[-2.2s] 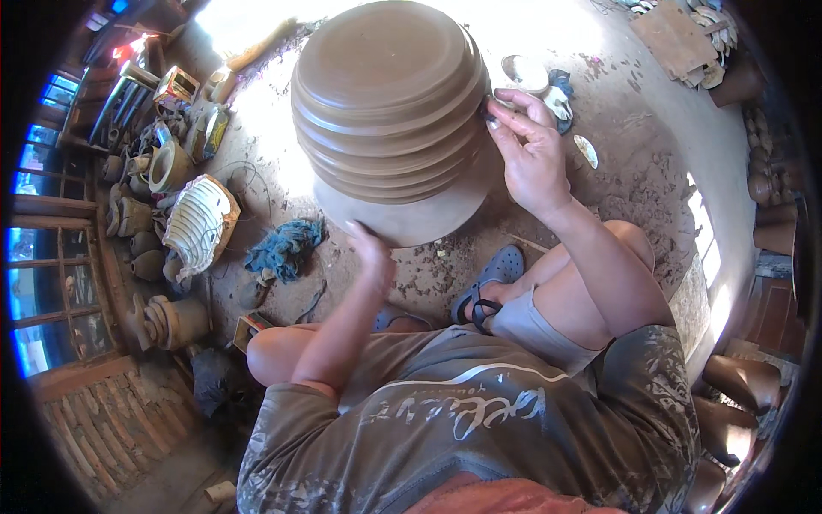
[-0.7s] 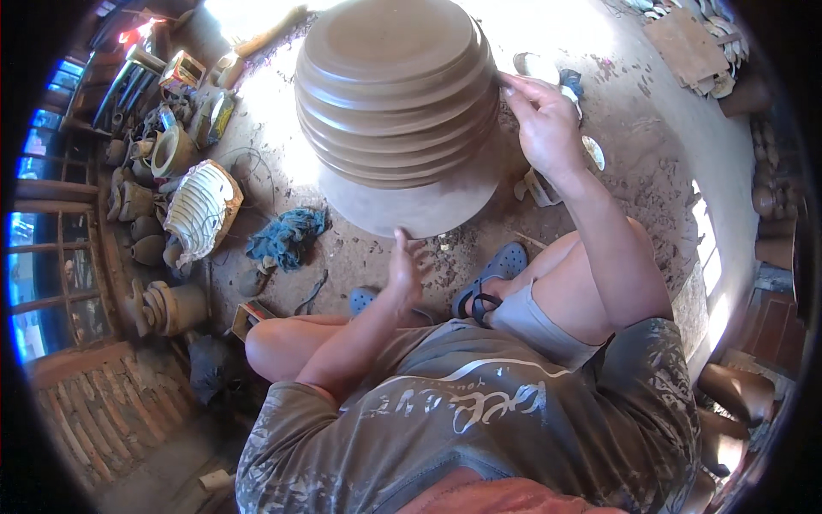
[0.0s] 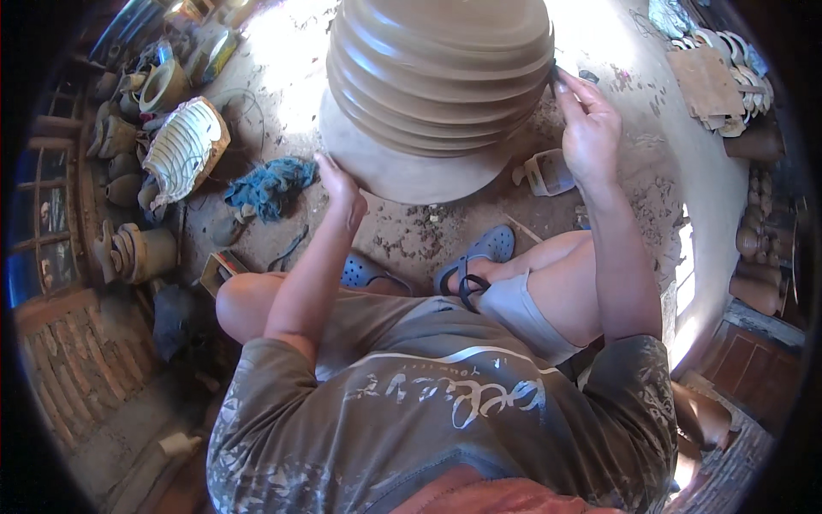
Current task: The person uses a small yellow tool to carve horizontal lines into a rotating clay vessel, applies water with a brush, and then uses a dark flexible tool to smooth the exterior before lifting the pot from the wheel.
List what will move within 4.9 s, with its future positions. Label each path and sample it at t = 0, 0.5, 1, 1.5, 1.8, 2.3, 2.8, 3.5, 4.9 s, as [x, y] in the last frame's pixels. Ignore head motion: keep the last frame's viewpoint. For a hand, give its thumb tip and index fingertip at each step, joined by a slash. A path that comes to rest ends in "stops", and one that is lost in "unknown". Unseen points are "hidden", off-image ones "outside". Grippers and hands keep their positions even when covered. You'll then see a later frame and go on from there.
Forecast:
ribbed clay pot: [439, 64] [435, 50] [431, 59] [425, 51] [427, 53] [430, 55] [419, 51] [429, 51] [422, 48]
small dark flexible smoothing tool: [554, 75] [543, 68] [540, 76] [537, 68] [538, 76] [554, 61] [528, 59] [543, 63] [533, 71]
left hand: [319, 152]/[344, 150] [324, 157]/[346, 155] [353, 168]/[369, 171] [377, 185]/[380, 186] [320, 156]/[344, 151] [328, 160]/[353, 154] [353, 178]/[364, 178] [354, 168]/[377, 171] [342, 163]/[364, 162]
right hand: [561, 85]/[555, 69] [548, 78]/[543, 62] [549, 85]/[542, 68] [544, 79]/[539, 63] [544, 88]/[538, 71] [563, 74]/[556, 59] [537, 73]/[533, 56] [550, 78]/[546, 64] [542, 84]/[538, 69]

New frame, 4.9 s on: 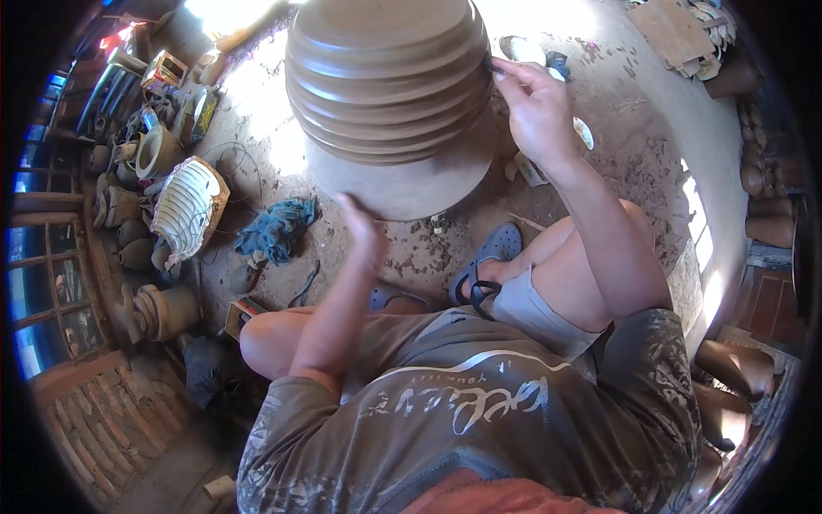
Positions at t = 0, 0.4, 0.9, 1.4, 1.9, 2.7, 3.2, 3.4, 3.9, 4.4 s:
ribbed clay pot: [388, 68] [383, 72] [381, 71] [371, 79] [384, 74] [374, 75] [373, 72] [373, 76] [383, 75] [374, 74]
small dark flexible smoothing tool: [489, 66] [490, 76] [492, 70] [484, 77] [494, 80] [483, 99] [484, 79] [483, 86] [494, 87] [482, 86]
left hand: [337, 193]/[358, 188] [401, 220]/[417, 226] [420, 220]/[431, 225] [420, 217]/[436, 218] [410, 218]/[421, 225] [349, 201]/[361, 202] [369, 201]/[384, 201] [376, 207]/[398, 211] [374, 200]/[392, 203] [334, 193]/[356, 189]
right hand: [500, 76]/[494, 62] [504, 82]/[495, 69] [502, 78]/[495, 64] [497, 88]/[490, 73] [500, 91]/[494, 75] [486, 112]/[484, 95] [496, 87]/[492, 75] [494, 96]/[488, 83] [503, 97]/[499, 82] [494, 97]/[488, 82]

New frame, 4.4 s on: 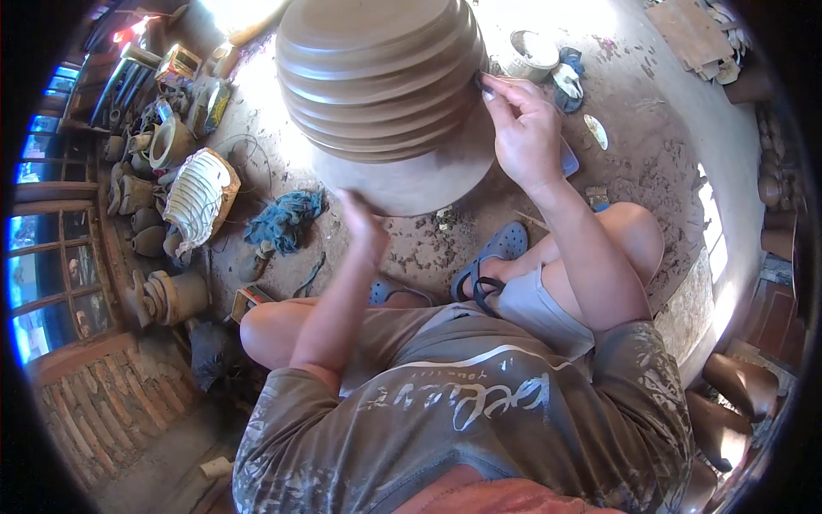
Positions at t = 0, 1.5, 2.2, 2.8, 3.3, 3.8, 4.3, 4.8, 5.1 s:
ribbed clay pot: [380, 68] [374, 78] [376, 71] [387, 81] [403, 79] [403, 80] [400, 81] [382, 85] [381, 82]
small dark flexible smoothing tool: [479, 81] [474, 104] [492, 89] [496, 90] [498, 87] [499, 94] [499, 86] [488, 93] [494, 94]
left hand: [338, 186]/[362, 182] [327, 186]/[346, 180] [409, 214]/[418, 219] [405, 211]/[421, 219] [398, 205]/[419, 212] [386, 197]/[406, 206] [354, 185]/[377, 184] [341, 188]/[364, 188] [394, 212]/[409, 219]
right hand: [492, 93]/[486, 77] [479, 116]/[477, 97] [496, 104]/[495, 86] [505, 100]/[501, 84] [504, 93]/[500, 81] [502, 99]/[500, 83] [504, 96]/[500, 80] [497, 104]/[493, 89] [499, 106]/[496, 89]

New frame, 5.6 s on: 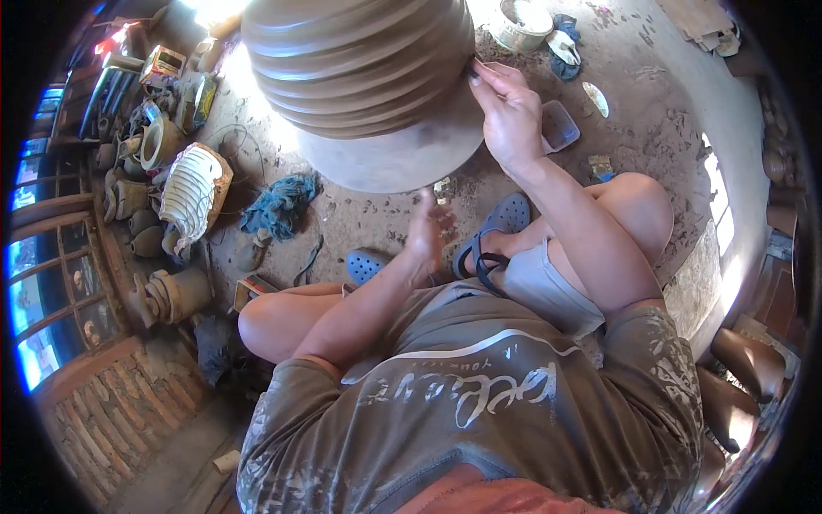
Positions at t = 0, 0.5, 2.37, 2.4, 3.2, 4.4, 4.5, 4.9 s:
ribbed clay pot: [358, 54] [364, 60] [351, 59] [351, 60] [336, 61] [363, 71] [370, 71] [374, 63]
left hand: [405, 184]/[427, 192] [406, 184]/[427, 188] [401, 186]/[418, 191] [426, 193]/[443, 200] [281, 168]/[308, 161] [361, 173]/[371, 180] [405, 184]/[414, 190] [339, 176]/[355, 170]

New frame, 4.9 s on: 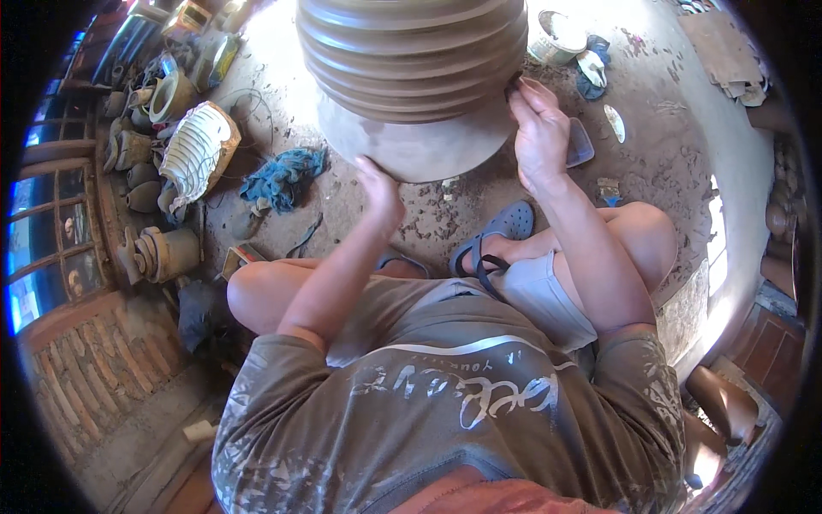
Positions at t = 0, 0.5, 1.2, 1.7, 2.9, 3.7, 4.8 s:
ribbed clay pot: [412, 49] [401, 49] [413, 34] [412, 23] stops
small dark flexible smoothing tool: [514, 84] [502, 88] [523, 85] [548, 130] [588, 117] [530, 51] [523, 59]
left hand: [357, 154]/[372, 150] [343, 138]/[345, 149] [348, 135]/[331, 136] [355, 130]/[341, 132] [358, 142]/[362, 151] [399, 168]/[415, 162] [331, 122]/[337, 129]
right hand: [513, 94]/[514, 79] [501, 99]/[502, 83] [519, 93]/[519, 78] [547, 123]/[543, 118] [592, 112]/[586, 111] [531, 57]/[525, 38] [523, 68]/[523, 53]

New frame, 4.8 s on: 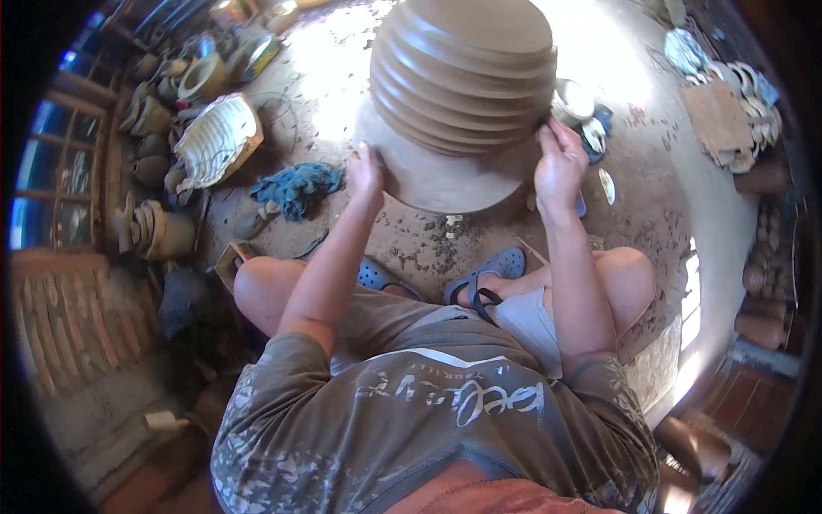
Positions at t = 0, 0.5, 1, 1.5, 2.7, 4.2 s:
small dark flexible smoothing tool: [546, 121] [548, 126] [552, 151] hidden hidden hidden
teal cloth rag: [297, 188] [297, 188] [297, 188] [297, 188] [285, 184] [319, 195]
left hand: [362, 143]/[362, 152] [378, 169]/[377, 175] [395, 175]/[391, 175] [384, 156]/[365, 138] [279, 161]/[274, 164] [271, 155]/[296, 149]
right hand: [545, 128]/[547, 115] [545, 134]/[552, 120] [553, 166]/[553, 151] [630, 265]/[630, 259] [393, 211]/[385, 189] [360, 199]/[356, 172]

